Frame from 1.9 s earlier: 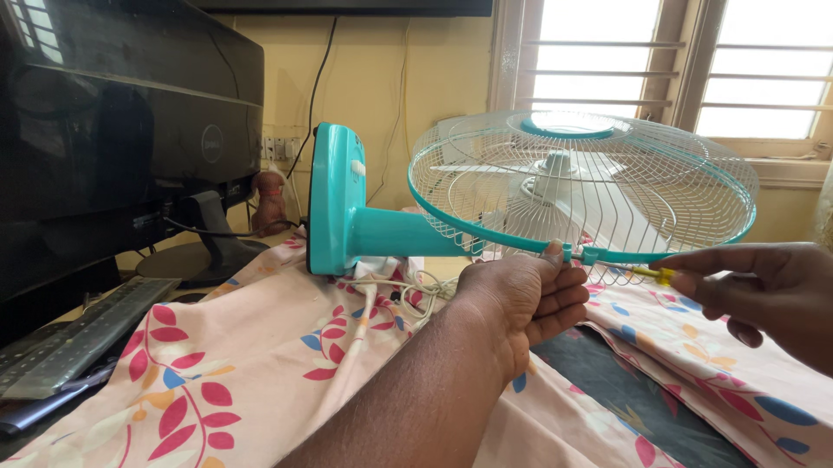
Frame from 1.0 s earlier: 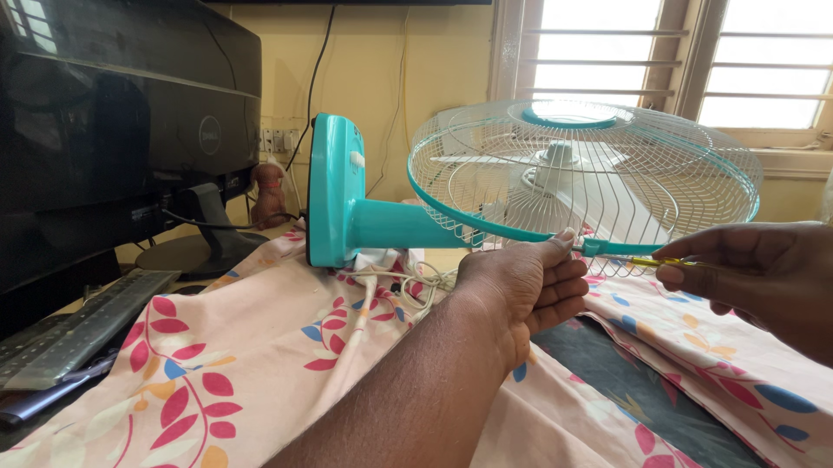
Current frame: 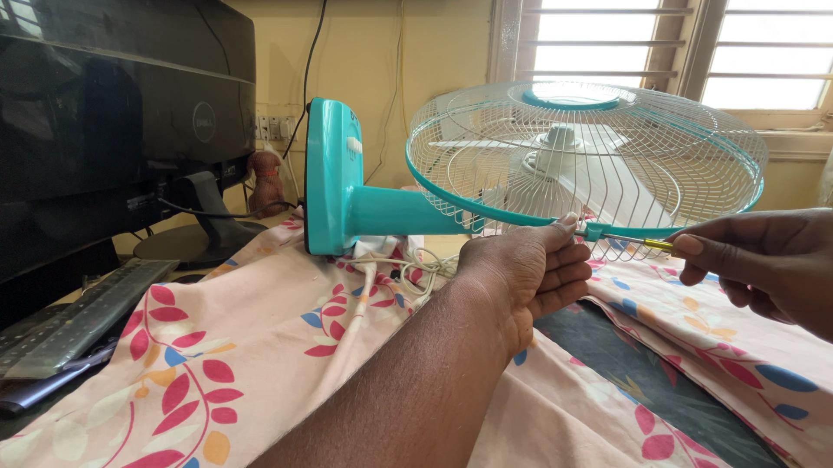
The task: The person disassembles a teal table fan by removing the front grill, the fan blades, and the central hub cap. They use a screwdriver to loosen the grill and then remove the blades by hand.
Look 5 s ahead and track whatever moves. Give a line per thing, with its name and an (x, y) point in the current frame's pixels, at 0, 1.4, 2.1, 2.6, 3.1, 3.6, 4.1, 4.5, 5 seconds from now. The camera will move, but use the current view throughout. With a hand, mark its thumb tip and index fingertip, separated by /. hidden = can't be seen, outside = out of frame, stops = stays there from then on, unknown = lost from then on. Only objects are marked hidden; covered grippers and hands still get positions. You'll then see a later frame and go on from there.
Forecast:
yellow screwdriver: (661, 244) (651, 241) (666, 245) (670, 247) (658, 246) (672, 246) (671, 239) (682, 228) (707, 199)
left hand: (570, 222)/(575, 240) (569, 216)/(574, 236) (563, 219)/(568, 238) (560, 219)/(566, 238) (559, 219)/(565, 239) (560, 211)/(564, 231) (558, 211)/(564, 234) (556, 215)/(559, 234) (571, 198)/(577, 214)
right hand: (686, 243)/(686, 265) (671, 234)/(670, 242) (673, 225)/(672, 229) (666, 266)/(674, 245) (681, 248)/(675, 243) (663, 268)/(675, 248) (661, 256)/(673, 227) (697, 222)/(670, 218) (646, 184)/(630, 209)

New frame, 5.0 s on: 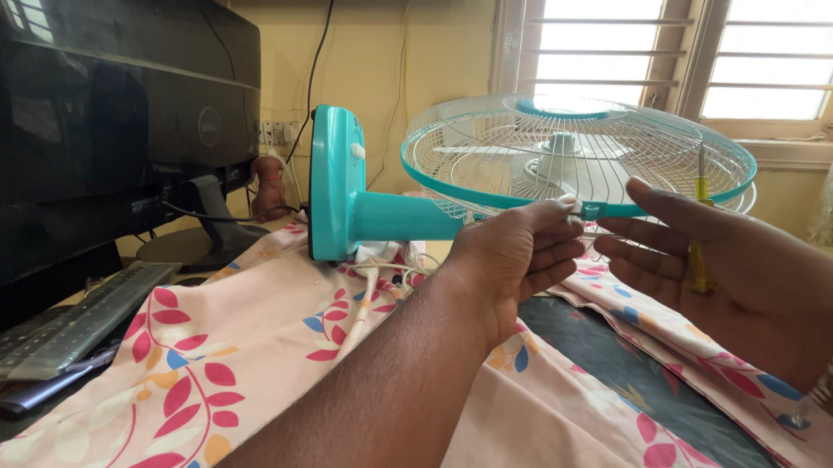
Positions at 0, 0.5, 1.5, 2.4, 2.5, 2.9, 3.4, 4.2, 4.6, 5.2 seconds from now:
yellow screwdriver: (702, 202) (706, 195) (702, 175) (683, 178) (683, 178) (679, 181) (674, 182) (672, 184) (743, 204) (751, 225)
teal plastic grill ring: (578, 164) (569, 161) (580, 86) (341, 115) (338, 144) (324, 158) (243, 85) (306, 106) (205, 97) (164, 109)
front wire grill with teal center: (566, 122) (566, 122) (566, 122) (547, 114) (545, 114) (547, 117) (546, 117) (548, 106) (550, 106) (506, 149)
left hand: (567, 200)/(572, 216) (560, 197)/(564, 210) (538, 196)/(483, 187) (326, 262)/(318, 249) (307, 278)/(310, 266) (259, 257)/(269, 255) (247, 205)/(259, 206) (214, 188)/(222, 205) (191, 183)/(206, 208) (270, 217)/(251, 247)
right hand: (641, 187)/(626, 211) (628, 209)/(607, 206) (627, 191)/(648, 200) (604, 224)/(632, 217) (604, 225)/(632, 218) (602, 225)/(634, 221) (602, 229)/(629, 227) (602, 234)/(626, 232) (651, 204)/(690, 218) (672, 192)/(670, 215)

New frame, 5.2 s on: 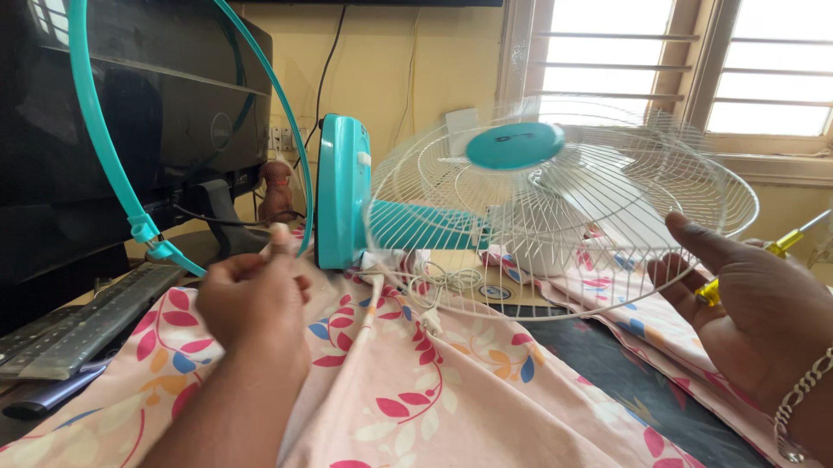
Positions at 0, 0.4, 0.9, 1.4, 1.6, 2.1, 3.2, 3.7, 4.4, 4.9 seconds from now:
yellow screwdriver: (771, 251) (726, 273) (731, 269) (710, 237) (725, 193) (748, 182) (447, 62) (604, 261) (649, 315) (649, 319)
front wire grill with teal center: (523, 169) (521, 177) (521, 165) (566, 128) (567, 120) (516, 116) (346, 80) (236, 132) (225, 137) (225, 138)
left hand: (286, 229)/(266, 257) (471, 285)/(407, 215) (509, 323)/(515, 202) (433, 135)/(488, 86) (428, 164)/(489, 86) (452, 272)/(460, 145) (322, 189)/(229, 106) (229, 192)/(171, 155) (233, 218)/(125, 183) (355, 233)/(235, 183)
right hand: (689, 215)/(686, 237) (708, 220)/(686, 227) (733, 217)/(708, 191) (743, 156)/(706, 201) (723, 122)/(679, 116) (694, 171)/(729, 184) (388, 63)/(384, 72) (558, 262)/(549, 268) (619, 307)/(596, 313) (621, 313)/(605, 316)

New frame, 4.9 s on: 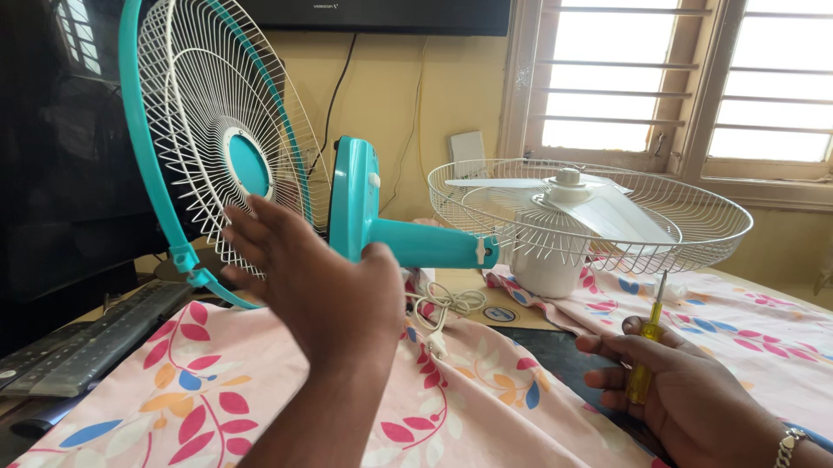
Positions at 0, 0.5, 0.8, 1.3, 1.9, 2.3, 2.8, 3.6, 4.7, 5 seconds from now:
yellow screwdriver: (649, 338) (638, 332) (711, 345) (720, 312) (712, 290) (701, 274) (687, 303) (675, 232) (676, 217) (685, 217)
teal table fan body: (480, 242) (478, 237) (481, 237) (483, 251) (481, 254) (481, 254) (481, 255) (496, 243) (527, 257) (527, 257)
white three-blade fan propeller: (568, 189) (568, 189) (568, 189) (568, 189) (579, 213) (579, 212) (583, 219) (596, 212) (623, 210) (625, 211)
left hand: (360, 253)/(246, 206) (544, 245)/(496, 202) (532, 253)/(503, 264) (505, 320)/(488, 305) (500, 336)/(486, 339) (502, 340)/(487, 342) (503, 339)/(488, 344) (518, 289)/(494, 249) (633, 217)/(567, 193) (633, 220)/(576, 191)
right hand: (622, 332)/(607, 334) (620, 329)/(612, 336) (694, 311)/(674, 322) (672, 337)/(694, 349) (653, 315)/(675, 306) (656, 305)/(667, 288) (665, 341)/(658, 310) (625, 249)/(640, 233) (622, 252)/(645, 233) (637, 255)/(651, 231)

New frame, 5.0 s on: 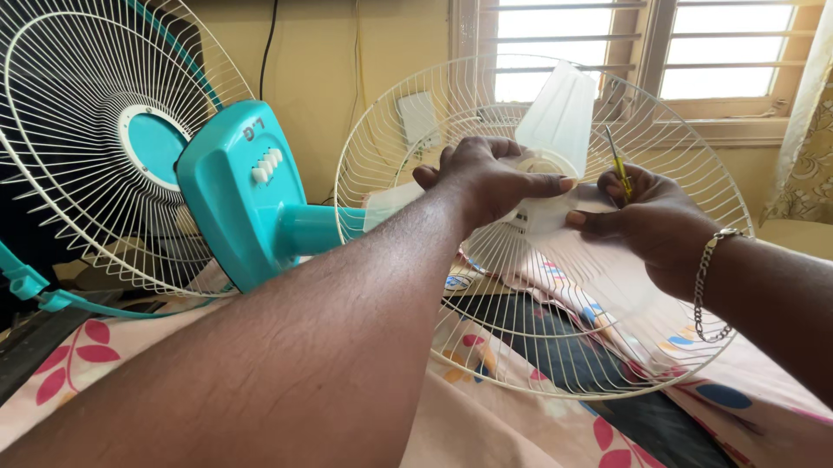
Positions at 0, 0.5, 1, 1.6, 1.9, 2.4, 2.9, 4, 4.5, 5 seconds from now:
yellow screwdriver: (622, 177) (619, 162) (616, 174) (572, 150) (569, 137) (559, 134) (552, 124) (558, 141) (562, 144) (559, 151)
teal table fan body: (466, 237) (466, 237) (427, 244) (424, 244) (407, 244) (378, 255) (403, 246) (419, 247) stops
white three-blade fan propeller: (549, 182) (546, 187) (527, 188) (511, 194) (511, 194) (511, 190) (508, 182) (509, 190) stops
left hand: (569, 186)/(513, 158) (567, 236)/(531, 195) (541, 318)/(528, 282) (522, 348)/(525, 292) (524, 349)/(527, 297) (509, 290)/(509, 277) (382, 268)/(365, 222) (334, 266)/(336, 259) (334, 265)/(335, 253) (335, 265)/(341, 259)
right hand: (578, 222)/(590, 194) (576, 214)/(588, 176) (564, 218)/(580, 201) (510, 200)/(543, 171) (521, 196)/(538, 167) (514, 194)/(556, 166) (512, 184)/(554, 157) (514, 193)/(554, 171) (521, 198)/(539, 165) (523, 209)/(572, 182)

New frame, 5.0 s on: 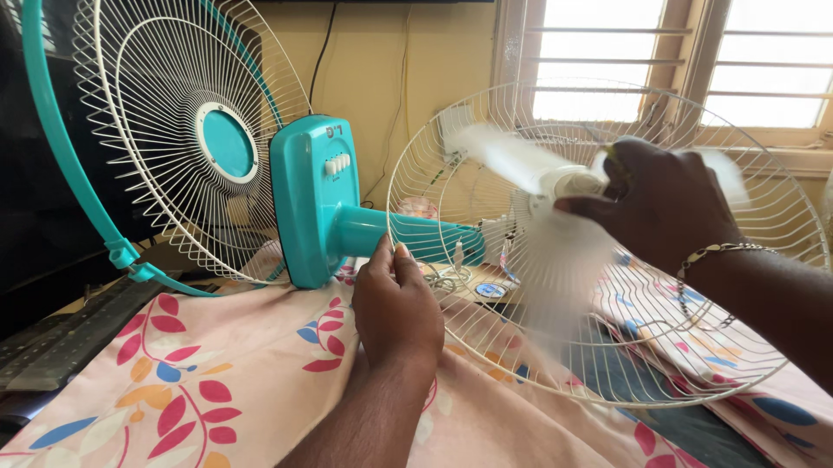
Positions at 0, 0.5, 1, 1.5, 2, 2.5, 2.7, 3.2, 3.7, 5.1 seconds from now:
yellow screwdriver: (612, 157) (608, 154) (607, 140) (596, 148) (598, 147) (676, 143) (684, 171) (648, 193) (652, 203) (669, 190)
left hand: (397, 245)/(399, 241) (399, 247)/(399, 241) (397, 245)/(395, 236) (398, 242)/(392, 231) (410, 243)/(386, 239) (407, 246)/(385, 237) (407, 244)/(401, 247) (405, 248)/(389, 240) (390, 259)/(378, 247) (391, 260)/(378, 245)
right hand: (572, 209)/(622, 188) (568, 205)/(594, 175) (560, 200)/(609, 167) (564, 194)/(590, 176) (566, 201)/(590, 179) (599, 186)/(639, 176) (607, 194)/(627, 199) (590, 220)/(595, 213) (596, 217)/(598, 207) (584, 219)/(609, 202)

